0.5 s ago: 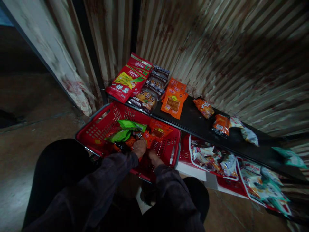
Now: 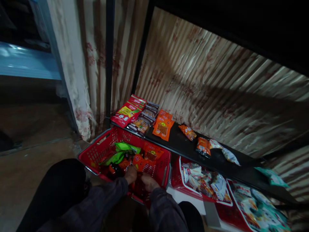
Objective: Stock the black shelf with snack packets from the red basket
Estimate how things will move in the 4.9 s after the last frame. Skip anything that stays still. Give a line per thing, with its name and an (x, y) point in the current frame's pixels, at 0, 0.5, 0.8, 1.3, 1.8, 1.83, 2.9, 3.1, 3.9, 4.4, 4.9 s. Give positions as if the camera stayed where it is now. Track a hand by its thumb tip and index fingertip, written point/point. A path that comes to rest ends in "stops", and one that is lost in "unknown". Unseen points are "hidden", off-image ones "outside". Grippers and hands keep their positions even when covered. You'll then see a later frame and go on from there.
orange snack-stick packet: hidden hidden (153, 140) (158, 142) (148, 145) (148, 146) (163, 151) (161, 152) (160, 138) (160, 141) (157, 144)

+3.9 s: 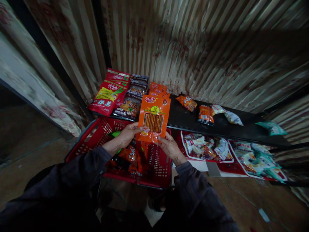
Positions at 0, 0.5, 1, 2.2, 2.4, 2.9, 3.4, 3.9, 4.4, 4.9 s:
orange snack-stick packet: (154, 120) (154, 124) (152, 129) (157, 141) (155, 142) (149, 131) (149, 124) stops
left hand: (146, 129)/(146, 127) (150, 133)/(143, 116) (159, 136)/(157, 124) (152, 134)/(155, 136) (149, 131)/(152, 133) (139, 118)/(144, 120) (145, 133)/(147, 125) (146, 136)/(148, 128) (149, 138)/(151, 131) (148, 137)/(151, 130)
right hand: (158, 138)/(158, 132) (157, 141)/(154, 139) (151, 148)/(148, 137) (171, 128)/(170, 128) (169, 129)/(168, 129) (162, 135)/(161, 134) (158, 136)/(156, 133) (159, 135)/(164, 126) (158, 140)/(154, 129) (153, 141)/(153, 130)

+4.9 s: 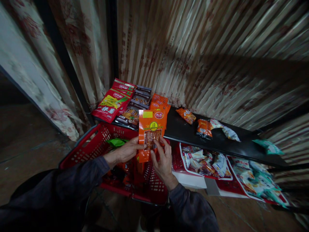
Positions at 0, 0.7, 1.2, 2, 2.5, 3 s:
orange snack-stick packet: (151, 135) (157, 135) (157, 137) (154, 143) (160, 123) (157, 117)
left hand: (149, 147)/(152, 140) (150, 146)/(155, 135) (148, 143)/(147, 141) (146, 146)/(146, 146) (150, 124)/(150, 116) (148, 117)/(150, 117)
right hand: (153, 151)/(154, 140) (153, 152)/(155, 140) (163, 144)/(161, 145) (159, 150)/(156, 151) (165, 127)/(166, 132) (163, 123)/(163, 125)

